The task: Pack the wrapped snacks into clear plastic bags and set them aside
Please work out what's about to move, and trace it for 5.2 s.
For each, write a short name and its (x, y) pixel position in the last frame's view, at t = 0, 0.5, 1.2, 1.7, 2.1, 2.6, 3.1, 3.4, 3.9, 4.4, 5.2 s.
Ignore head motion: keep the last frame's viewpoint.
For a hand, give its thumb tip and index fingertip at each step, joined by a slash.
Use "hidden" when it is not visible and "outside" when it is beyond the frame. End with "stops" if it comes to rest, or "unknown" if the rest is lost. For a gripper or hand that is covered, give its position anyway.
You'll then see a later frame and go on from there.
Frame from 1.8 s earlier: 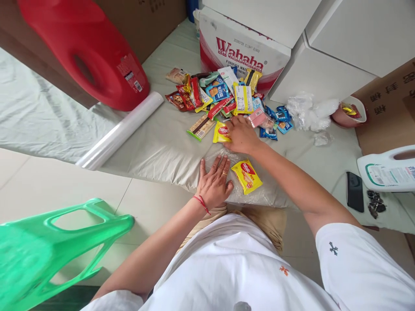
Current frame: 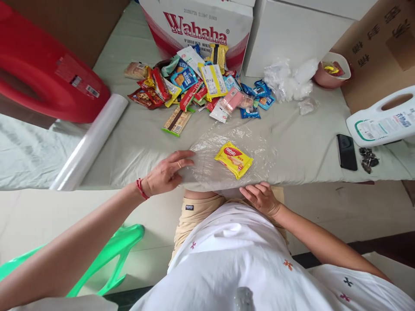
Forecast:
clear plastic wrap sheet: (233, 157) (237, 161) (242, 157) (241, 156) (242, 154) (239, 151) (241, 151) (238, 157) (239, 159) (238, 163) (248, 160)
left hand: (180, 173)/(194, 166) (193, 184)/(199, 173) (209, 188)/(213, 180) (208, 144)/(201, 154) (227, 170)/(239, 164) (234, 161)/(242, 158) (234, 163)/(241, 157) (227, 165)/(239, 161) (212, 170)/(227, 163) (205, 167)/(203, 166) (232, 162)/(233, 162)
right hand: (249, 194)/(239, 192) (260, 193)/(257, 191) (275, 177)/(273, 180) (279, 165)/(278, 174) (274, 162)/(279, 174) (247, 135)/(251, 125) (245, 146)/(244, 149) (245, 168)/(237, 172) (246, 172)/(231, 175) (269, 191)/(264, 189) (236, 173)/(226, 168)

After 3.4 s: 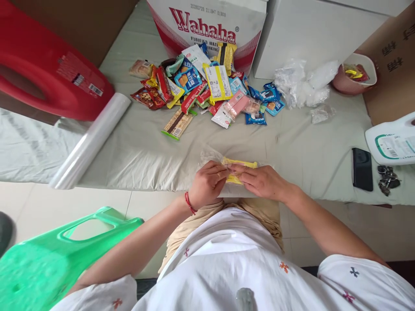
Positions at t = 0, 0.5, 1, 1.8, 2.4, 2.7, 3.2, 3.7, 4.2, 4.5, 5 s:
clear plastic wrap sheet: (237, 168) (237, 172) (236, 174) (248, 174) (256, 171) (256, 172) (256, 174) (253, 174) (240, 167) (239, 172) (242, 171)
left hand: (225, 176)/(238, 172) (208, 180)/(225, 174) (201, 176)/(200, 174) (230, 173)/(231, 174) (237, 183)/(246, 179) (233, 185)/(244, 177) (237, 180)/(247, 168) (238, 181)/(248, 169) (239, 179)/(246, 165) (228, 179)/(232, 163) (241, 193)/(244, 166)
right hand: (245, 180)/(235, 183) (246, 184)/(229, 186) (269, 208)/(263, 205) (234, 184)/(224, 178) (246, 181)/(235, 168) (249, 179)/(238, 165) (268, 167)/(272, 159) (267, 166)/(270, 170) (241, 169)/(238, 162) (231, 184)/(233, 166) (243, 205)/(234, 195)

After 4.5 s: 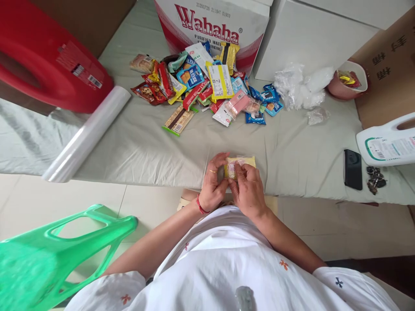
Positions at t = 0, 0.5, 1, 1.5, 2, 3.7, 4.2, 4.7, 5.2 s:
yellow Nabati wafer packet: (241, 167) (242, 168) (237, 162) (238, 152) (245, 155) (383, 63) stops
clear plastic wrap sheet: (241, 167) (242, 168) (237, 162) (238, 153) (245, 155) (383, 63) stops
clear plastic wrap sheet: hidden hidden hidden hidden hidden (295, 80) (255, 141) (256, 143) (262, 160)
left hand: (228, 175)/(233, 159) (239, 189)/(243, 163) (239, 174)/(243, 157) (235, 153)/(231, 147) (248, 148)/(237, 145) (206, 167)/(209, 166) (259, 148)/(253, 152) (244, 156)/(238, 158) (249, 141)/(251, 147)
right hand: (230, 180)/(232, 163) (242, 201)/(233, 191) (242, 173)/(235, 155) (244, 159)/(241, 150) (250, 159)/(247, 146) (303, 68)/(303, 70) (263, 141)/(263, 146) (274, 141)/(272, 146) (279, 149)/(275, 151)

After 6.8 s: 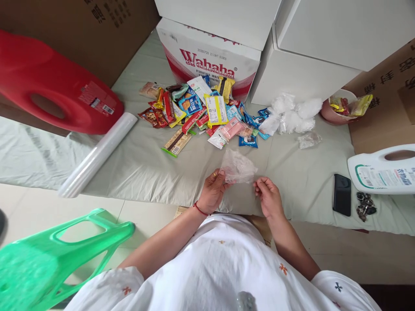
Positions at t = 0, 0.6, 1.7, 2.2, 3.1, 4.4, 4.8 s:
clear plastic wrap sheet: (238, 168) (249, 174) (253, 180) (255, 192) (249, 180) (228, 183) (234, 185)
left hand: (226, 172)/(228, 177) (227, 180)/(229, 182) (235, 188)/(230, 190) (231, 218)/(222, 211) (243, 191)/(242, 194) (196, 185)/(192, 183) (238, 171)/(233, 157)
right hand: (260, 178)/(259, 182) (262, 166)/(262, 172) (274, 170)/(274, 179) (285, 159)/(285, 163) (261, 178)/(263, 184) (255, 182)/(257, 183) (251, 185)/(253, 186)

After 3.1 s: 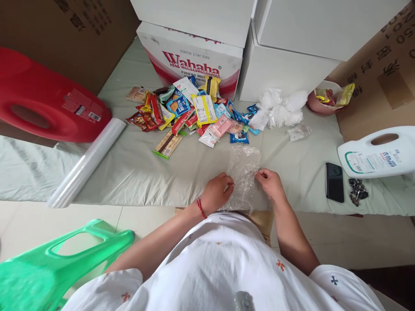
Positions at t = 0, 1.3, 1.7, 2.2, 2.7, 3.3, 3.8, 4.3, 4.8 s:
clear plastic wrap sheet: (243, 175) (222, 180) (228, 181) (231, 176) (219, 178) (225, 176) (226, 175) (223, 179) (223, 179)
left hand: (236, 186)/(235, 189) (189, 184)/(185, 183) (231, 167)/(225, 154) (204, 163)/(202, 174) (177, 174)/(171, 173) (207, 164)/(207, 153) (204, 166)/(204, 152) stops
right hand: (253, 172)/(256, 178) (247, 176)/(250, 178) (243, 179)/(246, 181) (254, 180)/(258, 172) (246, 155)/(248, 158) (251, 150)/(252, 154) (259, 179)/(261, 182) (242, 222)/(230, 218) (194, 113)/(211, 102)

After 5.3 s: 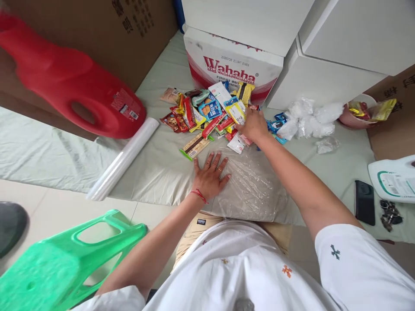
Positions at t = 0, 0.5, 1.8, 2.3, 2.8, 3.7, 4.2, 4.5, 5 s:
yellow wafer packet with white label: (236, 112) (251, 179) (246, 186) (246, 186) (246, 186) (246, 186) (252, 180) (241, 183) (247, 183)
yellow wafer packet with white label: hidden hidden hidden (204, 110) (250, 178) (241, 179) (249, 171) (240, 175) (246, 175)
right hand: (232, 123)/(245, 108) (260, 187)/(249, 167) unknown

